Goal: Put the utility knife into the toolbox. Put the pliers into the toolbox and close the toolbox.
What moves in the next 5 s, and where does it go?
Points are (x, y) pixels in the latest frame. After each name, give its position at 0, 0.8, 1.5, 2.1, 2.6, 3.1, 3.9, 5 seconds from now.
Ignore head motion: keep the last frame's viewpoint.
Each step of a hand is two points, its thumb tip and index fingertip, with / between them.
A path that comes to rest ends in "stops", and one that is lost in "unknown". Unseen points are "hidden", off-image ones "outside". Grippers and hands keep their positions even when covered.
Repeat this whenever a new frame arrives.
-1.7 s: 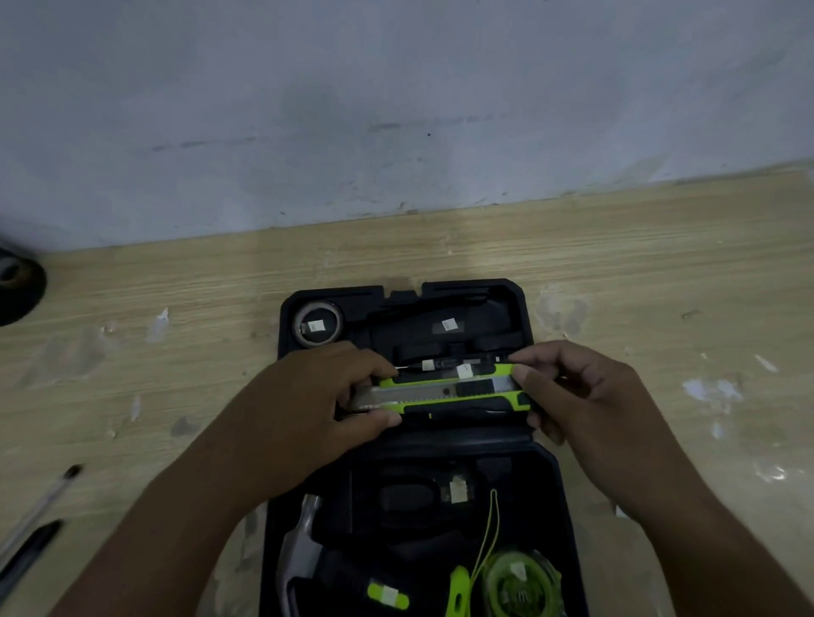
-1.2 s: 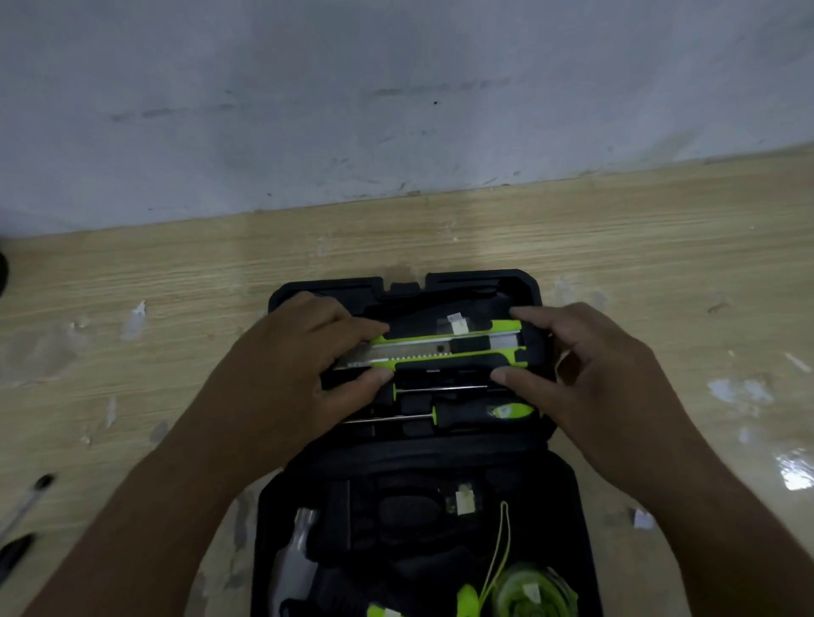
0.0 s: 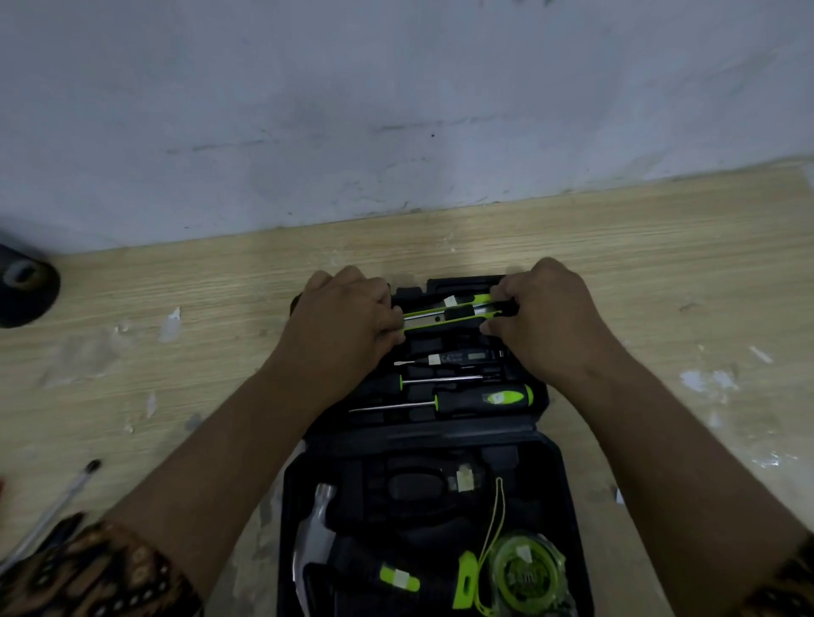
green-handled pliers: hidden hidden outside outside outside outside (350, 571) (421, 503)
left hand: (399, 338)/(392, 332) (405, 320)/(398, 312) (173, 496)/(165, 518) outside outside outside (377, 588)/(307, 474) (393, 536)/(387, 429)
right hand: (478, 318)/(489, 283) (485, 322)/(503, 301) (237, 459)/(252, 461) outside outside outside (413, 420)/(378, 436) (514, 444)/(493, 446)

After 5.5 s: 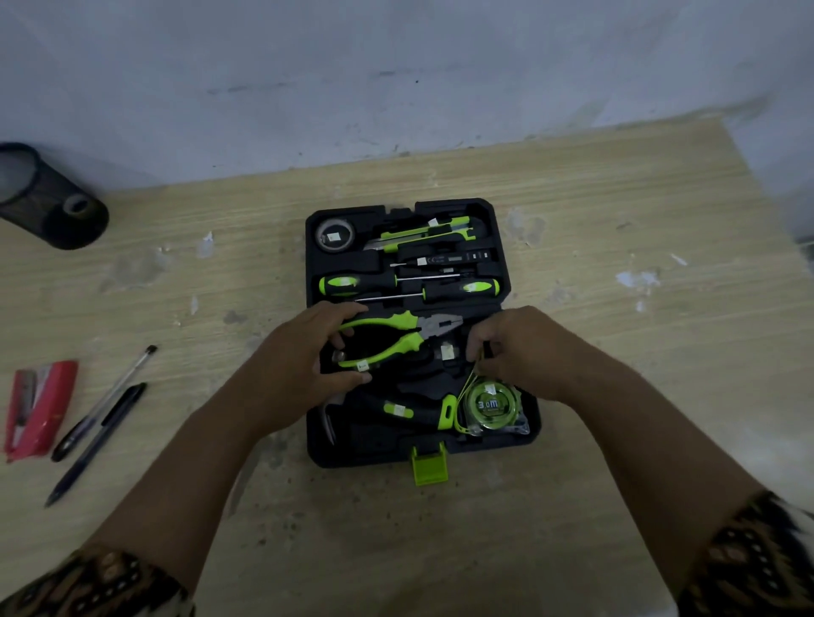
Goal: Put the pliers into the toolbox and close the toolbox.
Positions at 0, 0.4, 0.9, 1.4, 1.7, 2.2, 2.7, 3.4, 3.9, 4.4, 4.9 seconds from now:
green-handled pliers: (399, 337) (423, 351) (427, 352) (429, 353) (434, 352) (435, 353) stops
left hand: (371, 375)/(369, 303) (400, 384)/(401, 314) (405, 384)/(406, 307) (396, 376)/(395, 318) (404, 372)/(404, 321) (405, 368)/(401, 319) (415, 369)/(400, 331) (321, 255)/(291, 245) (344, 238)/(312, 251) (326, 225)/(300, 219) (302, 284)/(293, 260)
right hand: (481, 363)/(470, 361) (501, 364)/(502, 374) (489, 365)/(503, 369) (470, 351)/(497, 357) (480, 349)/(504, 351) (478, 356)/(504, 356) (464, 354)/(500, 351) (480, 242)/(500, 246) (445, 254)/(499, 247) (461, 247)/(498, 235) (553, 271)/(518, 256)

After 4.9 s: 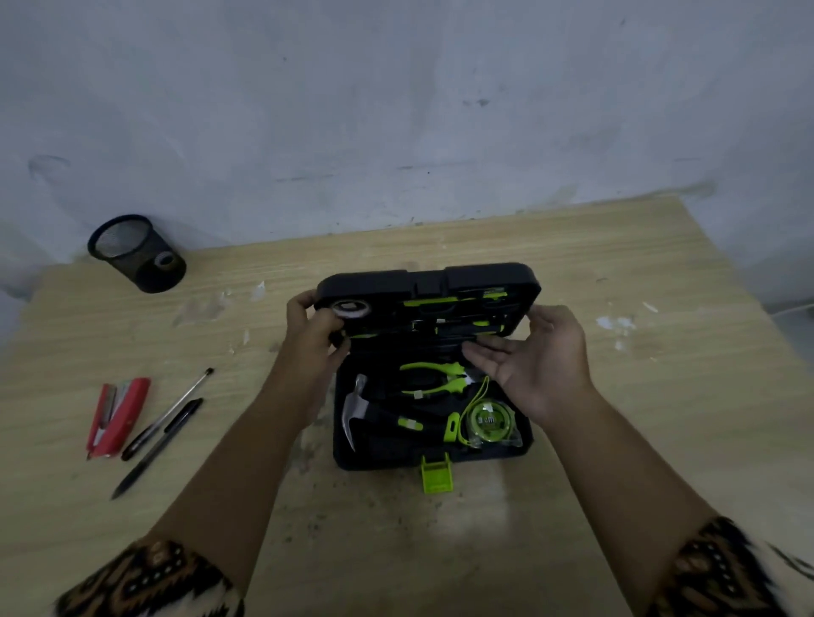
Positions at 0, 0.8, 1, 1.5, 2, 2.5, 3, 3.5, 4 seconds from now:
black toolbox with green latch: (431, 363) (434, 397) (431, 401) (432, 401) (424, 375) (424, 353) (427, 348) stops
left hand: (341, 310)/(336, 294) (342, 390)/(358, 393) (346, 401)/(356, 421) (349, 419)/(351, 409) (347, 367)/(325, 353) (384, 394)/(391, 327) (385, 383)/(393, 317) stops
right hand: (530, 305)/(506, 296) (510, 375)/(497, 371) (509, 385)/(507, 399) (508, 401)/(503, 433) (498, 352)/(500, 351) (500, 318)/(499, 344) (429, 385)/(448, 370) (425, 370)/(430, 348) (424, 333)/(431, 337)

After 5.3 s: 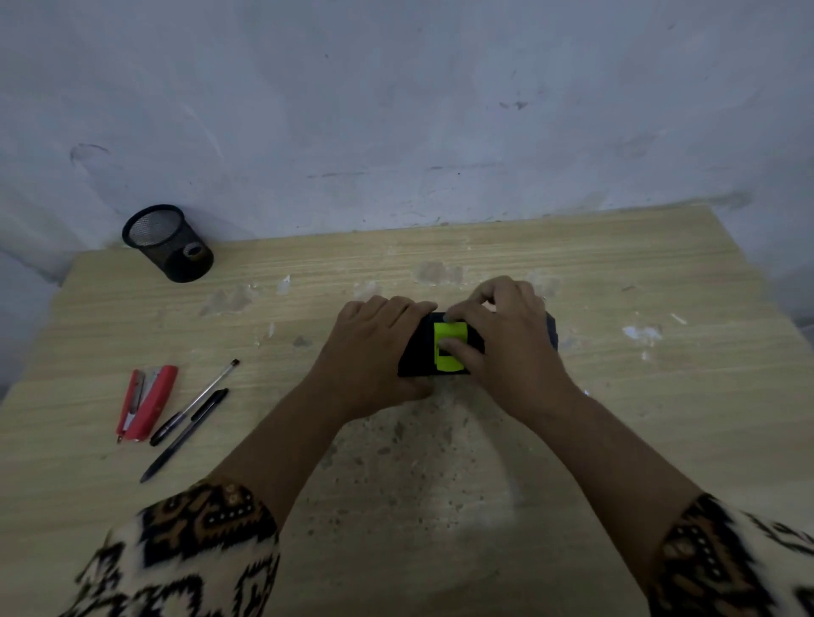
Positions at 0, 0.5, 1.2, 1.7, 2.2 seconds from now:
black toolbox with green latch: (449, 341) (450, 337) (442, 378) (471, 348) (488, 287)
left hand: (434, 379)/(428, 305) (451, 350)/(426, 307) (373, 360)/(344, 348) (402, 333)/(387, 315) (421, 271)/(413, 262)
right hand: (444, 339)/(450, 317) (437, 314)/(466, 316) (512, 353)/(528, 343) (494, 403)/(527, 311) (514, 335)/(535, 257)

